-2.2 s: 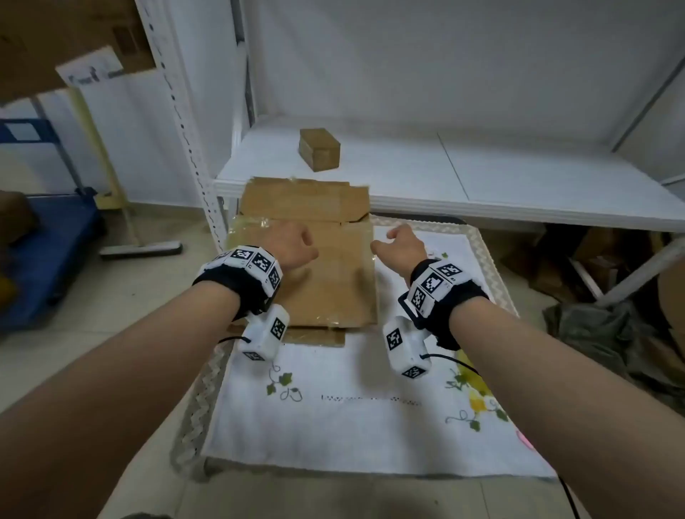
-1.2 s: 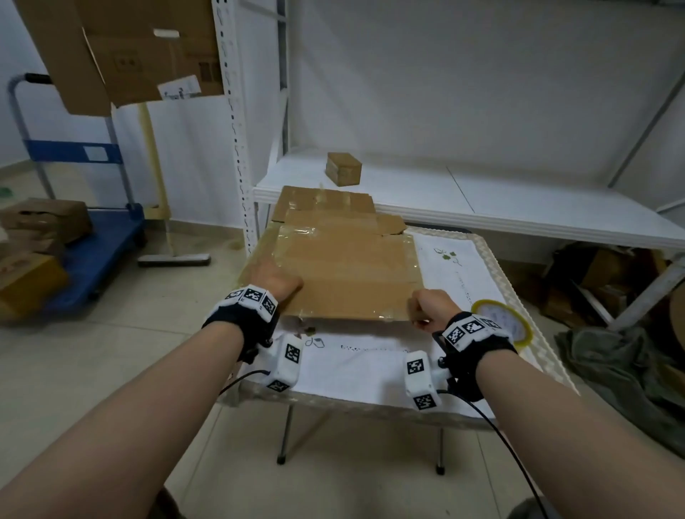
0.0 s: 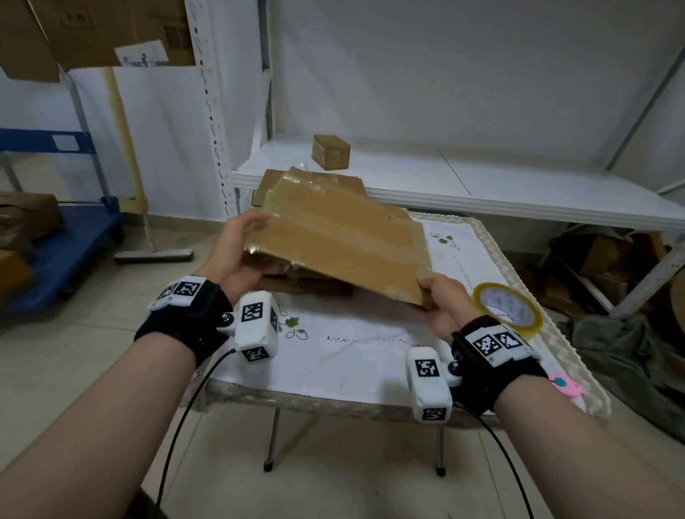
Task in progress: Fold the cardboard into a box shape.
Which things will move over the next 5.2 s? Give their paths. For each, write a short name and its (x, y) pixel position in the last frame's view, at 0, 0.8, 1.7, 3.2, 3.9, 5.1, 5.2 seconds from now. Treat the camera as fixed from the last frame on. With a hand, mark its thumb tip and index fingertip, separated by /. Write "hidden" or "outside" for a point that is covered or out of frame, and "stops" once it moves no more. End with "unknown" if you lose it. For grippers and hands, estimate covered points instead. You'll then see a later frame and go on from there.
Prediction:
brown cardboard box: (340, 238) (326, 205) (341, 228) (383, 226) (384, 239) (372, 258) (372, 258)
left hand: (275, 217)/(278, 217) (262, 215)/(256, 206) (272, 195)/(263, 185) (336, 223)/(286, 164) (310, 163)/(312, 161) (315, 153)/(338, 158) (315, 149)/(339, 157)
right hand: (420, 285)/(415, 279) (423, 255)/(423, 255) (442, 238)/(429, 252) (434, 242)/(451, 203) (478, 182)/(455, 183) (454, 199)/(472, 154) (456, 199)/(446, 174)

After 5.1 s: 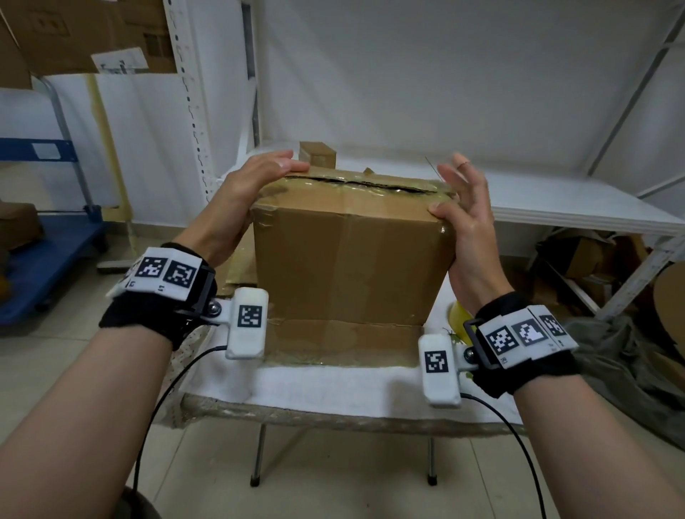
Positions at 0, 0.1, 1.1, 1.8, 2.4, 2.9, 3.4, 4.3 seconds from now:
brown cardboard box: (351, 265) (351, 265) (352, 269) (345, 260) (321, 185) (356, 151) (394, 183) (378, 259)
left hand: (289, 159)/(315, 164) (288, 155)/(316, 163) (309, 230)/(302, 175) (288, 202)/(285, 159) (230, 159)/(231, 168) (263, 190)/(299, 209) (309, 238)/(321, 242) (335, 273)/(359, 290)
right hand: (433, 204)/(449, 159) (434, 205)/(424, 180) (455, 195)/(434, 188) (474, 175)/(474, 155) (460, 217)/(413, 239) (413, 215)/(399, 227) (482, 193)/(429, 201) (435, 239)/(418, 247)

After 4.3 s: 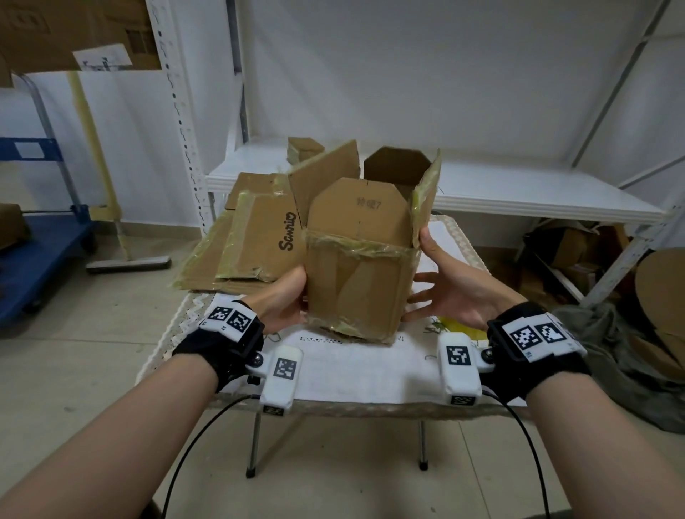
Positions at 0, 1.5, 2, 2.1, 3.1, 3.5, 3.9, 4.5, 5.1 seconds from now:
brown cardboard box: (364, 251) (379, 259) (378, 259) (378, 260) (373, 257) (371, 263) (377, 268) (381, 267) (375, 268)
left hand: (323, 266)/(346, 282) (341, 235)/(320, 222) (340, 238)/(322, 220) (339, 238)/(321, 219) (334, 240)/(319, 222) (340, 232)/(293, 188) (350, 240)/(365, 211) (351, 250)/(361, 233) (363, 251)/(366, 234)
right hand: (416, 230)/(402, 238) (443, 240)/(445, 221) (419, 228)/(432, 237) (421, 228)/(447, 226) (409, 230)/(435, 172) (421, 229)/(411, 225) (424, 231)/(419, 209) (435, 229)/(450, 219) (402, 230)/(402, 208)

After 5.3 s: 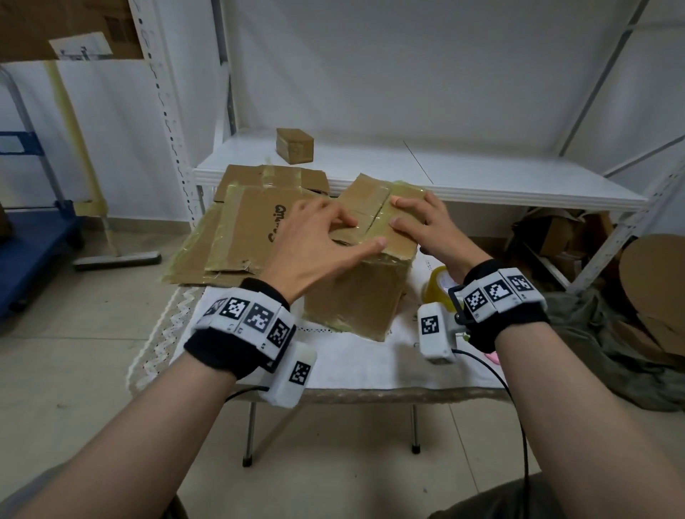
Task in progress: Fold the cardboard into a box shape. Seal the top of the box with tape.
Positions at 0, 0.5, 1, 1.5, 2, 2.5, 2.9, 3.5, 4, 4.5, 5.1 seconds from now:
brown cardboard box: (364, 258) (378, 255) (377, 260) (379, 259) (385, 260) (391, 260) (391, 266) (368, 270) stops
yellow tape roll: (443, 289) (443, 289) (443, 289) (455, 297) (456, 290) (498, 216) (524, 212) (389, 180) (380, 164) (343, 188) (344, 190)
left hand: (387, 239)/(357, 225) (414, 268)/(361, 208) (404, 267)/(372, 215) (395, 261)/(368, 199) (406, 263)/(393, 210) (415, 264)/(398, 202) (428, 240)/(402, 178) (365, 213)/(340, 145) (361, 198)/(339, 156) (331, 191)/(320, 149) (330, 196)/(313, 155)
right hand: (389, 220)/(390, 199) (394, 212)/(393, 196) (404, 212)/(402, 200) (451, 297)/(445, 289) (456, 285)/(452, 277) (478, 209)/(479, 198) (472, 193)/(464, 194) (384, 224)/(371, 195) (379, 219)/(367, 190) (388, 230)/(363, 212) (394, 229)/(365, 211)

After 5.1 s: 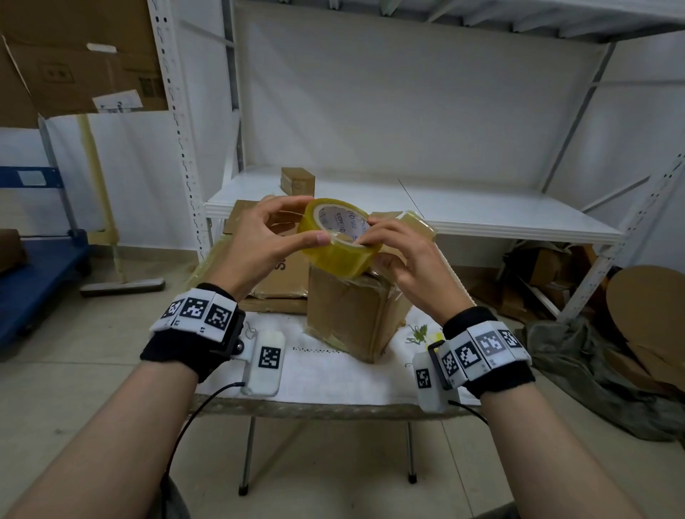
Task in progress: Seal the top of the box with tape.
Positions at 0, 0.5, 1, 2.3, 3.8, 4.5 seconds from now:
yellow tape roll: (338, 238) (337, 243) (337, 253) (346, 252) (376, 209) (392, 229)
left hand: (329, 233)/(316, 199) (296, 232)/(298, 209) (294, 248)/(298, 237) (306, 251)/(306, 238) (323, 215)/(323, 214) (346, 231)/(346, 238)
right hand: (384, 259)/(359, 244) (389, 262)/(359, 248) (386, 260)/(357, 248) (344, 285)/(361, 252) (360, 237)/(387, 220) (375, 243)/(416, 203)

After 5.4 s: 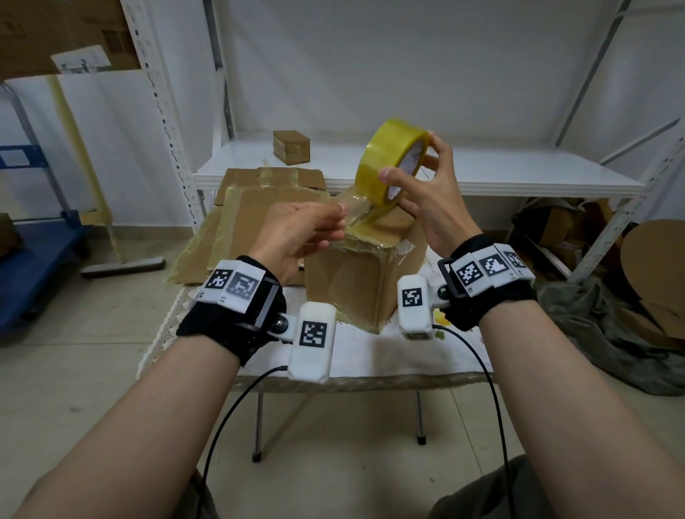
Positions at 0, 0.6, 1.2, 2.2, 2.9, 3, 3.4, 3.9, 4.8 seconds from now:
yellow tape roll: (392, 164) (377, 158) (362, 159) (365, 168) (367, 174) (367, 174) (361, 174) (376, 165) (373, 171)
left hand: (347, 207)/(341, 212) (343, 224)/(340, 226) (332, 236)/(336, 233) (345, 235)/(329, 244) (346, 238)/(349, 223) (347, 238)/(352, 225) (346, 238)/(353, 218) (346, 240)/(356, 226) (397, 253)/(344, 215)
right hand: (379, 172)/(418, 135) (363, 180)/(409, 122) (348, 182)/(391, 121) (350, 186)/(392, 127) (353, 189)/(392, 126) (355, 190)/(392, 128) (351, 203)/(387, 131) (362, 208)/(397, 129) (357, 212)/(399, 136)

